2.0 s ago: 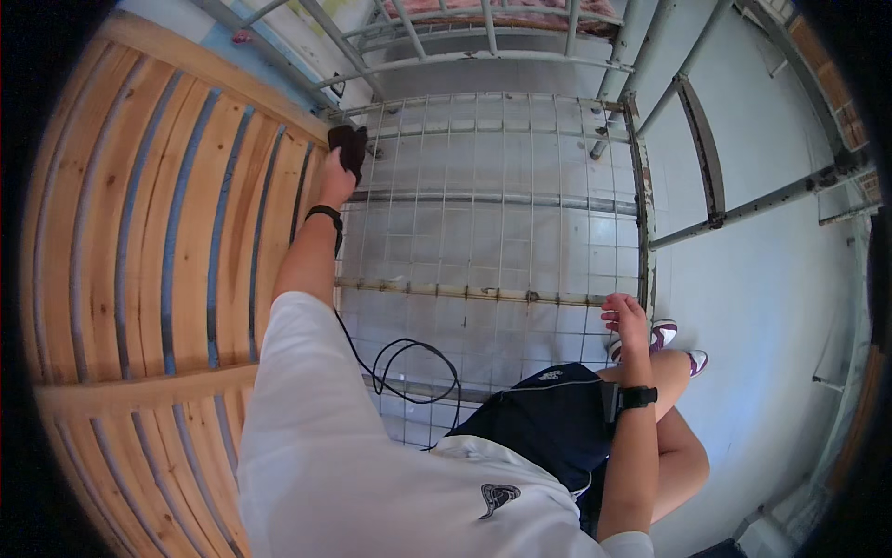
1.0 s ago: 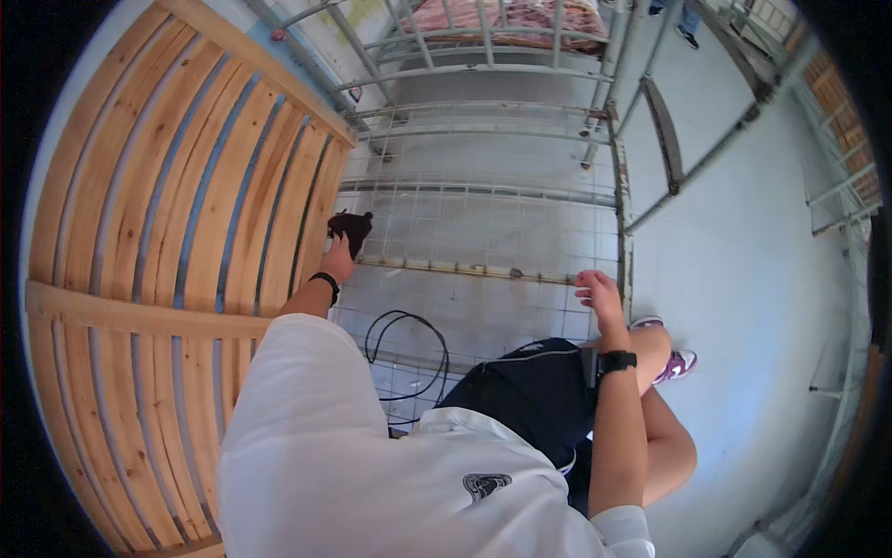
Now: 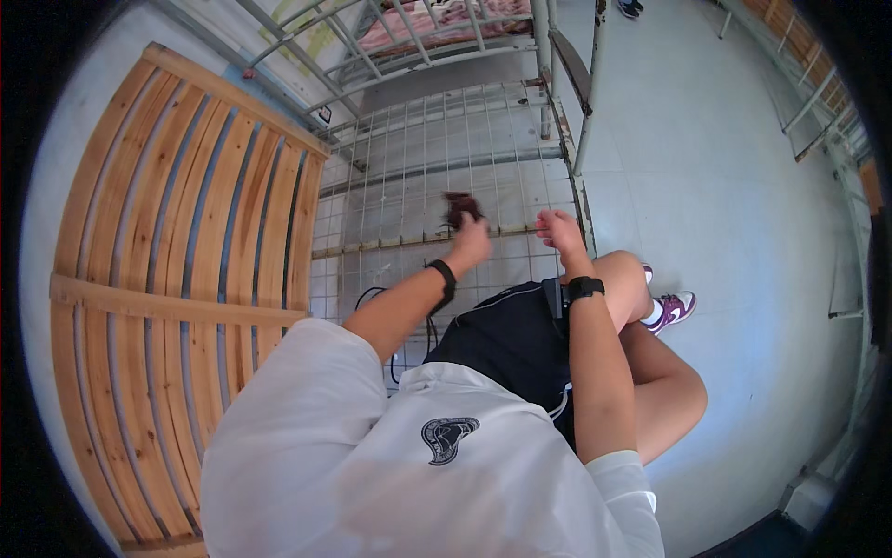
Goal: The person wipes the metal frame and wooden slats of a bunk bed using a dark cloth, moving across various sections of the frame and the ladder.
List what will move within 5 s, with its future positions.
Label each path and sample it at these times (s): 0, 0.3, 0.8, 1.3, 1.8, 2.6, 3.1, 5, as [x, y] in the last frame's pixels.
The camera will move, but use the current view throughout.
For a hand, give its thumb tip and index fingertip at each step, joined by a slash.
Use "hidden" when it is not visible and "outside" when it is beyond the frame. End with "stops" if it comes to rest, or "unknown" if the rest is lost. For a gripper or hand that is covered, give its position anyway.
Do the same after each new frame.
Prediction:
dark brown cloth: [461, 209] [538, 213] [530, 207] [509, 82] [517, 84] [537, 192] [532, 241] [517, 163]
left hand: [485, 242]/[483, 227] [551, 258]/[560, 240] [546, 239]/[554, 210] [512, 88]/[506, 70] [525, 104]/[524, 95] [542, 225]/[545, 197] [504, 255]/[532, 252] [507, 195]/[519, 165]
right hand: [543, 211]/[538, 216] [554, 206]/[553, 211] [555, 201]/[548, 204] [544, 196]/[536, 199] [526, 193]/[521, 199] [564, 203]/[559, 208] stops

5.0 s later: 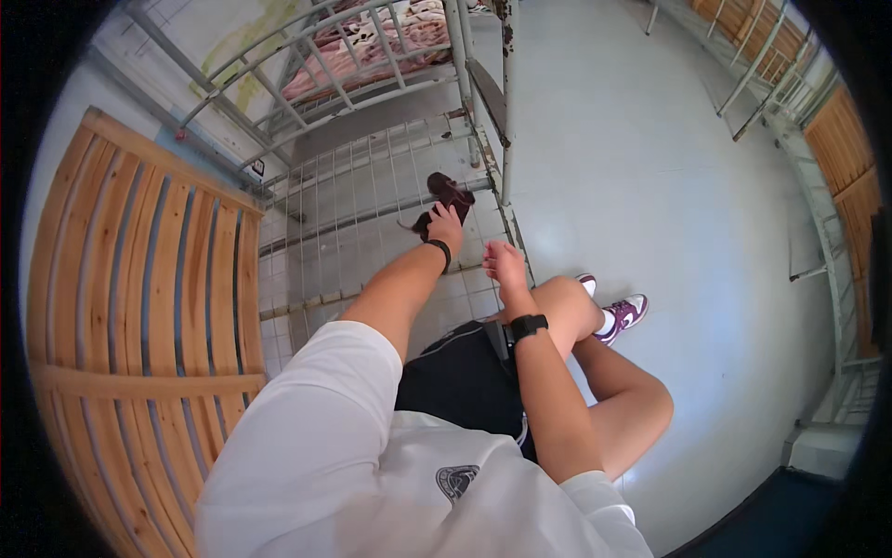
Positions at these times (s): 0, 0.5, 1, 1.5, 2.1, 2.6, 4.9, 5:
dark brown cloth: [447, 201] [448, 228] [448, 231] [450, 232] [446, 228] [448, 219] [446, 303] [445, 301]
left hand: [441, 235]/[450, 202] [447, 272]/[450, 232] [467, 301]/[453, 233] [446, 294]/[454, 229] [451, 257]/[459, 232] [442, 217]/[452, 206] [422, 325]/[445, 308] [421, 324]/[444, 306]
right hand: [493, 243]/[488, 248] [490, 246]/[486, 251] [487, 243]/[482, 249] [487, 245]/[483, 251] [481, 244]/[475, 250] [466, 239]/[461, 246] [486, 247]/[481, 253] [485, 248]/[481, 253]

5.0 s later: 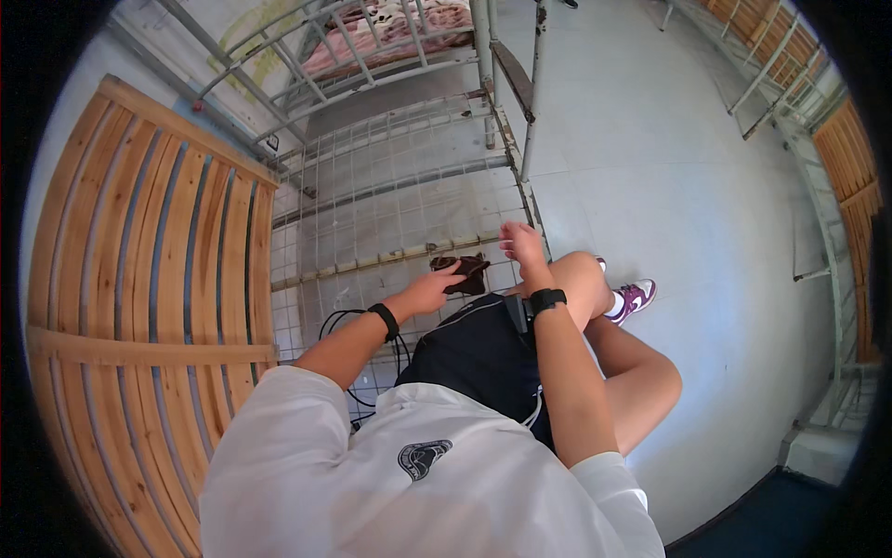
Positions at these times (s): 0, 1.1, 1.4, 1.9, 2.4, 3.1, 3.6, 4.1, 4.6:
dark brown cloth: [464, 273] [406, 120] [402, 129] [422, 169] [429, 224] [437, 229] stops
left hand: [439, 294]/[464, 278] [410, 135]/[400, 116] [406, 154]/[403, 127] [419, 203]/[429, 177] [424, 267]/[439, 233] [464, 270]/[447, 225] unknown
right hand: [507, 222]/[502, 227] [492, 208]/[483, 217] [484, 210]/[477, 218] [502, 221]/[495, 227] stops

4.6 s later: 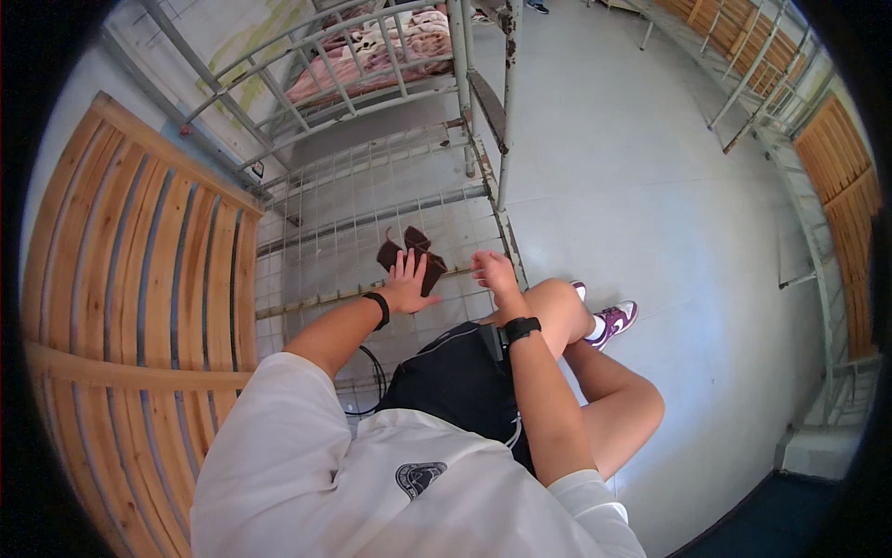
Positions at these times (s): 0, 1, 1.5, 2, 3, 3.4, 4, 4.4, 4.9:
dark brown cloth: [414, 259] [411, 261] [411, 258] [411, 255] [372, 151] [380, 153] [374, 205] [386, 244] [390, 262]
left hand: [439, 300]/[422, 254] [428, 296]/[432, 267] [435, 294]/[436, 263] [439, 275]/[432, 249] [385, 152]/[370, 144] [385, 166]/[379, 156] [387, 217]/[375, 199] [391, 274]/[387, 256] [396, 276]/[390, 266]
right hand: [478, 252]/[473, 259] [479, 254]/[472, 261] [464, 252]/[460, 260] [475, 257]/[471, 265] [455, 255]/[453, 263] [456, 256]/[455, 265] [464, 256]/[462, 264] [471, 255]/[467, 261] [476, 257]/[472, 265]

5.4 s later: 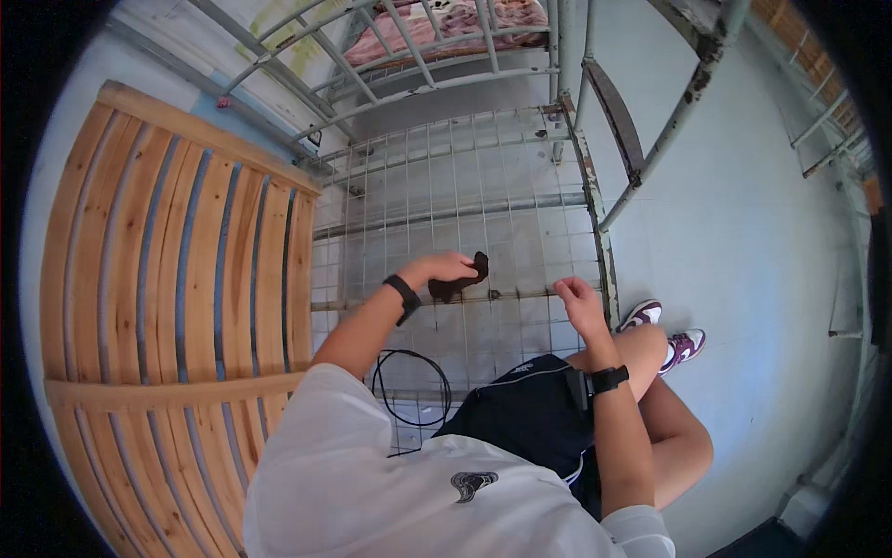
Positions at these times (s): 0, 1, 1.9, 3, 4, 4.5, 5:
dark brown cloth: [460, 278] [438, 145] [430, 265] [441, 291] [401, 157] [377, 199] [407, 249]
left hand: [476, 274]/[468, 276] [446, 156]/[440, 152] [437, 288]/[432, 277] [449, 299]/[437, 287] [419, 162]/[404, 152] [433, 212]/[430, 200] [417, 272]/[416, 268]

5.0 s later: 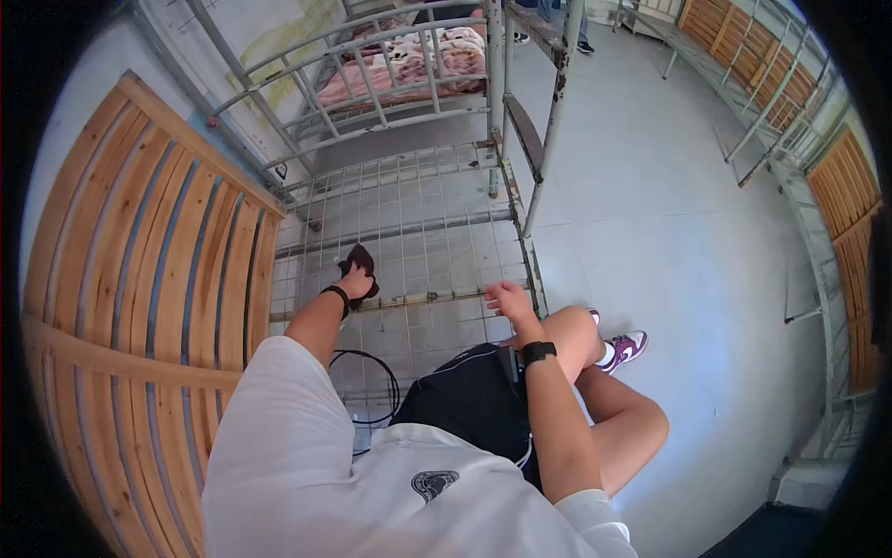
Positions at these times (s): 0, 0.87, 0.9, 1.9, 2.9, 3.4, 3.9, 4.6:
dark brown cloth: [360, 266] [358, 282] [356, 283] [355, 188] [343, 279] [345, 292] [350, 288] [354, 288]
left hand: [368, 287]/[367, 285] [369, 290]/[362, 286] [368, 290]/[361, 286] [359, 197]/[356, 195] [340, 297]/[345, 285] [363, 322]/[350, 296] [368, 311]/[355, 293] [376, 310]/[357, 289]

